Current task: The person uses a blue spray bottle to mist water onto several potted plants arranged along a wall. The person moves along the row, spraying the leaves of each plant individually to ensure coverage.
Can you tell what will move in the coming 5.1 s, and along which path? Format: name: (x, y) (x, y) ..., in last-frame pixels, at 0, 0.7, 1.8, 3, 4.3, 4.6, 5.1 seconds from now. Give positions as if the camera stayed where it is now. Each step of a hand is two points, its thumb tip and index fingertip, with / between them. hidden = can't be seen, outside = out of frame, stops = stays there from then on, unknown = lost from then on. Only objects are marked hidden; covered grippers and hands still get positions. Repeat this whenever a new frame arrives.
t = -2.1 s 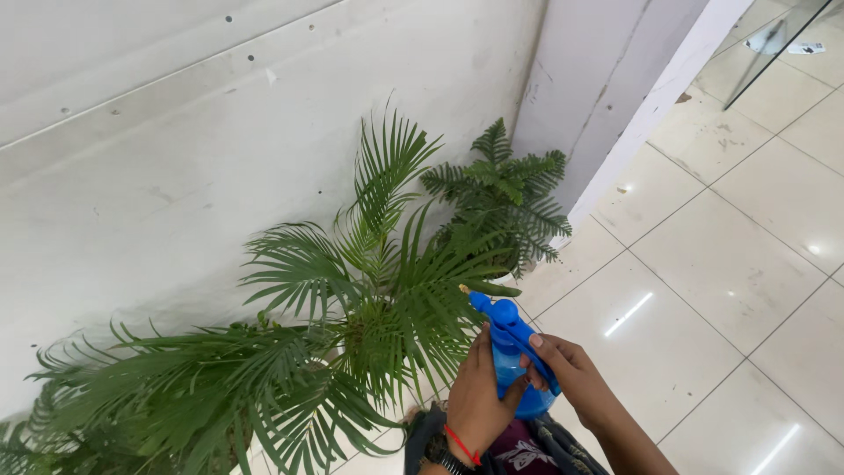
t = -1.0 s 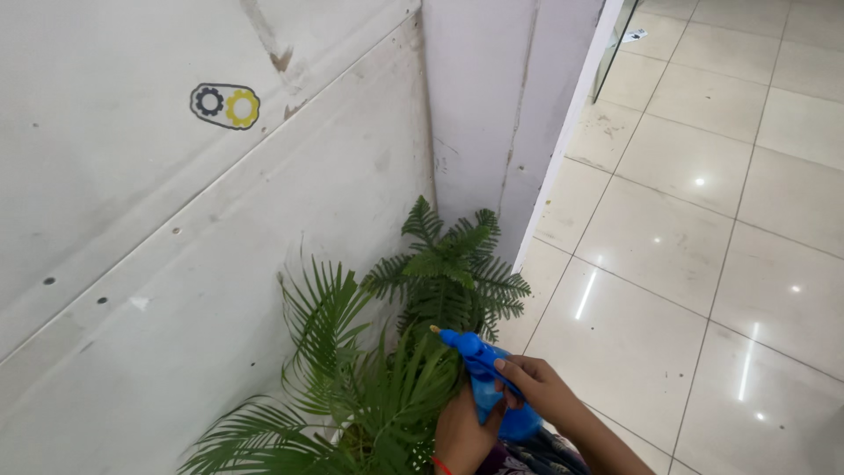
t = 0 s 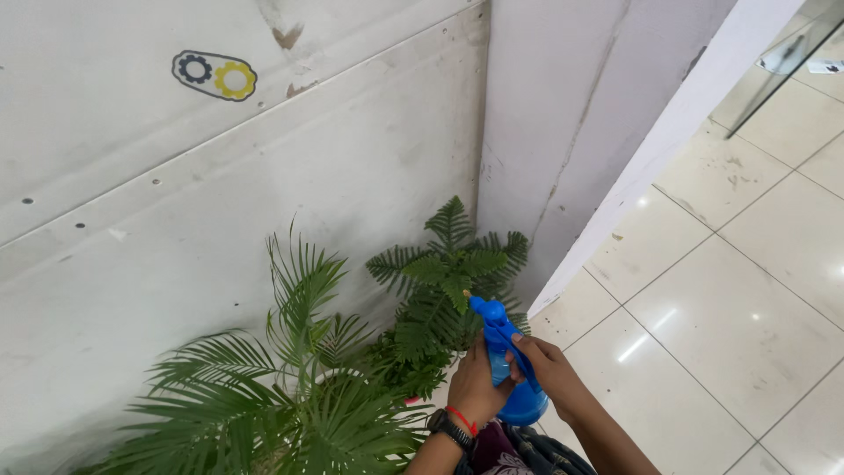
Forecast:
blue spray bottle: (508, 359) (482, 374) outside outside outside outside outside
left hand: (516, 383)/(479, 328) (499, 403)/(449, 361) outside outside outside outside outside
right hand: (517, 334)/(509, 361) (487, 359)/(485, 385) (351, 464)/outside outside outside outside outside

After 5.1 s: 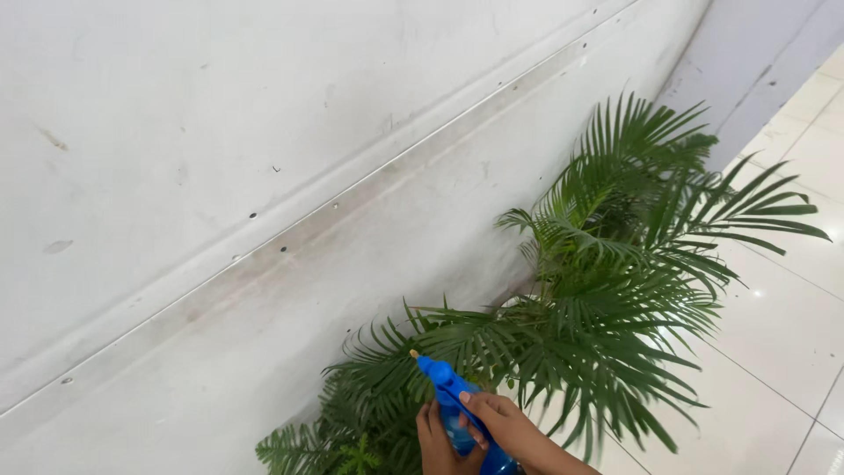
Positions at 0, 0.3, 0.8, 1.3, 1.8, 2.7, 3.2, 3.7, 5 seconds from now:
blue spray bottle: (464, 418) (456, 461) outside outside outside outside outside outside outside
left hand: (484, 441)/(434, 394) outside/(431, 431) outside outside outside outside outside outside outside
right hand: (466, 394)/(466, 425) (456, 437)/(455, 470) outside outside outside outside outside outside outside

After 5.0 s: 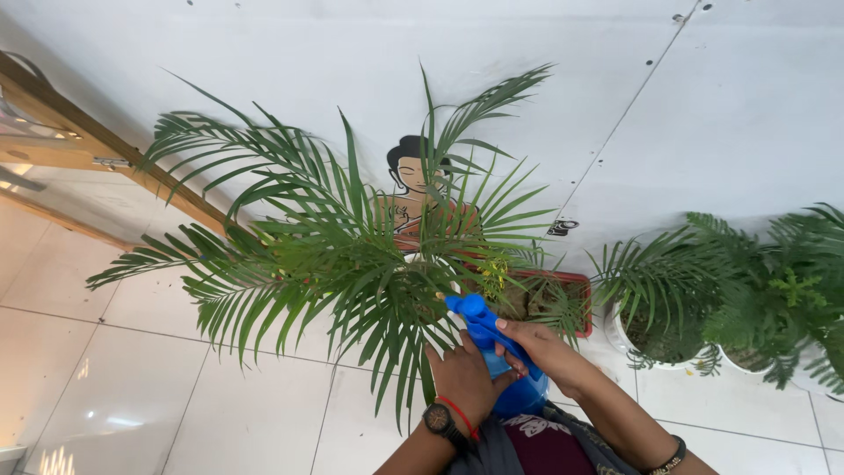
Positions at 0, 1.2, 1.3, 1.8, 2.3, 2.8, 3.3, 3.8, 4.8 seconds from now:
blue spray bottle: (498, 351) (493, 359) (491, 357) (502, 351) (561, 372) (624, 392) (698, 378) (796, 377) outside
left hand: (519, 380)/(458, 336) (503, 389)/(465, 328) (498, 387)/(465, 324) (502, 377)/(484, 311) (551, 395)/(541, 327) (608, 417)/(602, 345) (669, 401)/(676, 330) (768, 403)/(779, 332) outside
right hand: (501, 323)/(503, 355) (492, 340)/(491, 363) (492, 337)/(489, 360) (518, 326)/(501, 347) (586, 350)/(560, 368) (653, 387)/(622, 399) (740, 378)/(700, 385) outside/(805, 393) outside

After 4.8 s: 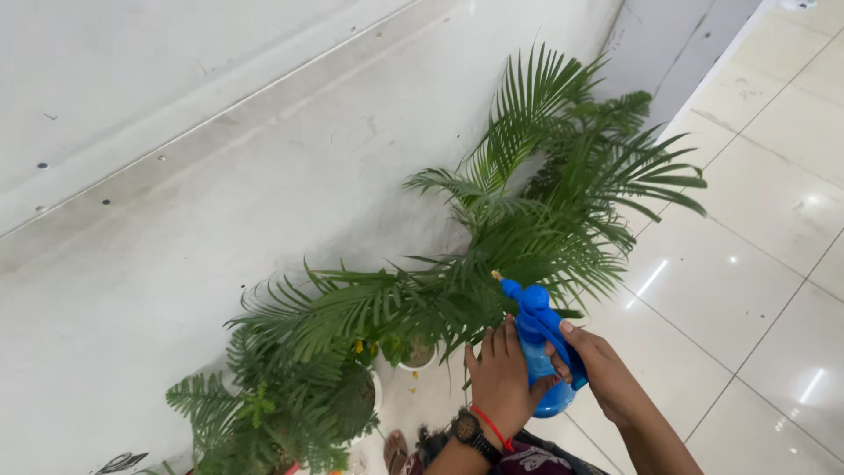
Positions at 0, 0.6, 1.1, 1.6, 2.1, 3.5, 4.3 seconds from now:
blue spray bottle: (541, 348) (601, 326) (598, 266) (598, 239) (635, 219) (708, 147) (687, 128)
left hand: (555, 383)/(509, 321) (611, 353)/(566, 296) (612, 294)/(559, 226) (613, 260)/(564, 213) (649, 241)/(596, 203) (714, 175)/(677, 133) (700, 146)/(645, 125)
right hand: (568, 324)/(552, 355) (622, 300)/(607, 330) (617, 239)/(604, 269) (613, 216)/(601, 244) (650, 196)/(641, 224) (727, 129)/(716, 156) (694, 100)/(694, 124)

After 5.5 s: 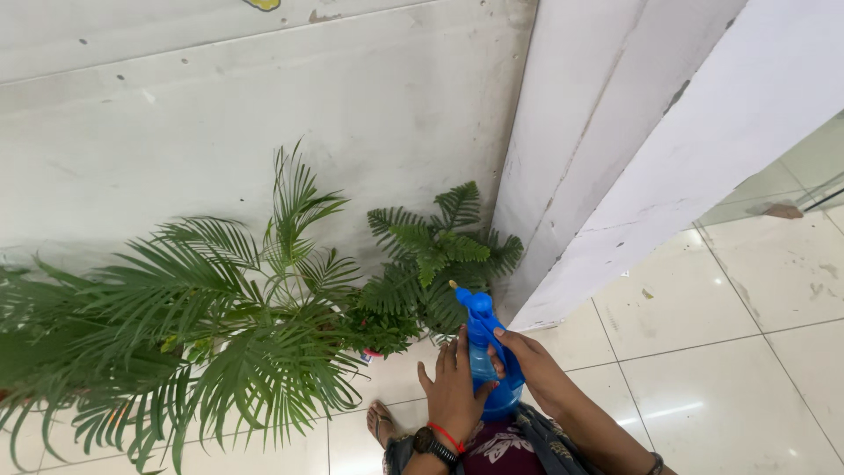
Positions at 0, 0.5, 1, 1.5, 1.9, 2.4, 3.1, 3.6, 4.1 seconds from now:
blue spray bottle: (489, 354) (488, 361) (488, 365) (476, 364) (417, 378) (316, 414) (190, 452) (88, 425) (59, 401)
left hand: (496, 387)/(458, 329) (492, 399)/(455, 340) (489, 401)/(457, 346) (476, 401)/(449, 341) (430, 421)/(385, 363) (339, 448)/(284, 400) outside/(154, 452) (126, 460)/(49, 444) (96, 426)/(24, 403)
right hand: (501, 329)/(492, 354) (496, 337)/(486, 360) (500, 343)/(489, 368) (482, 346)/(473, 367) (417, 357)/(410, 385) (318, 400)/(310, 431) (198, 439)/(195, 465) (80, 416)/(83, 435) (61, 383)/(58, 406)

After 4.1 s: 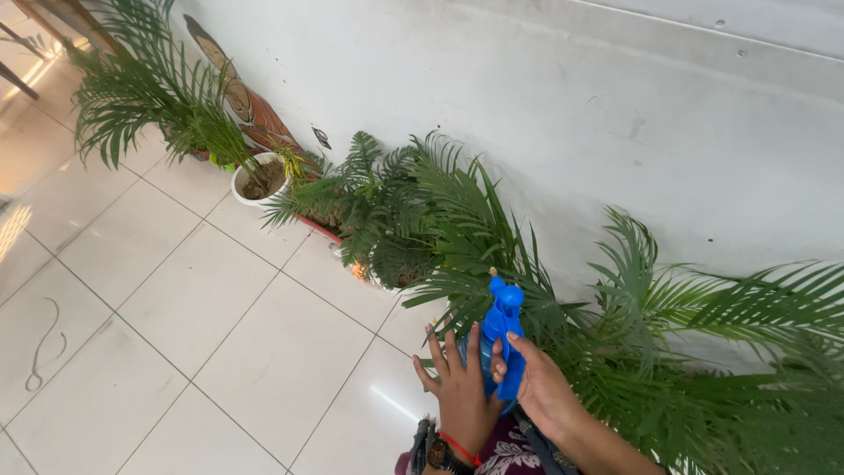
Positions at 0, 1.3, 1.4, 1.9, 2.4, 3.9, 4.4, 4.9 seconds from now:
blue spray bottle: (497, 346) (358, 316) (354, 313) (351, 288) (341, 266) (184, 267) (172, 268) (212, 258)
left hand: (504, 387)/(472, 327) (345, 354)/(339, 292) (343, 355)/(337, 291) (343, 324)/(338, 266) (334, 290)/(326, 242) (191, 297)/(156, 254) (187, 287)/(141, 251) (223, 282)/(185, 240)
right hand: (514, 334)/(497, 351) (370, 300)/(353, 317) (359, 303)/(346, 315) (359, 269)/(346, 278) (353, 251)/(340, 259) (190, 261)/(185, 272) (185, 250)/(179, 268) (223, 242)/(217, 259)

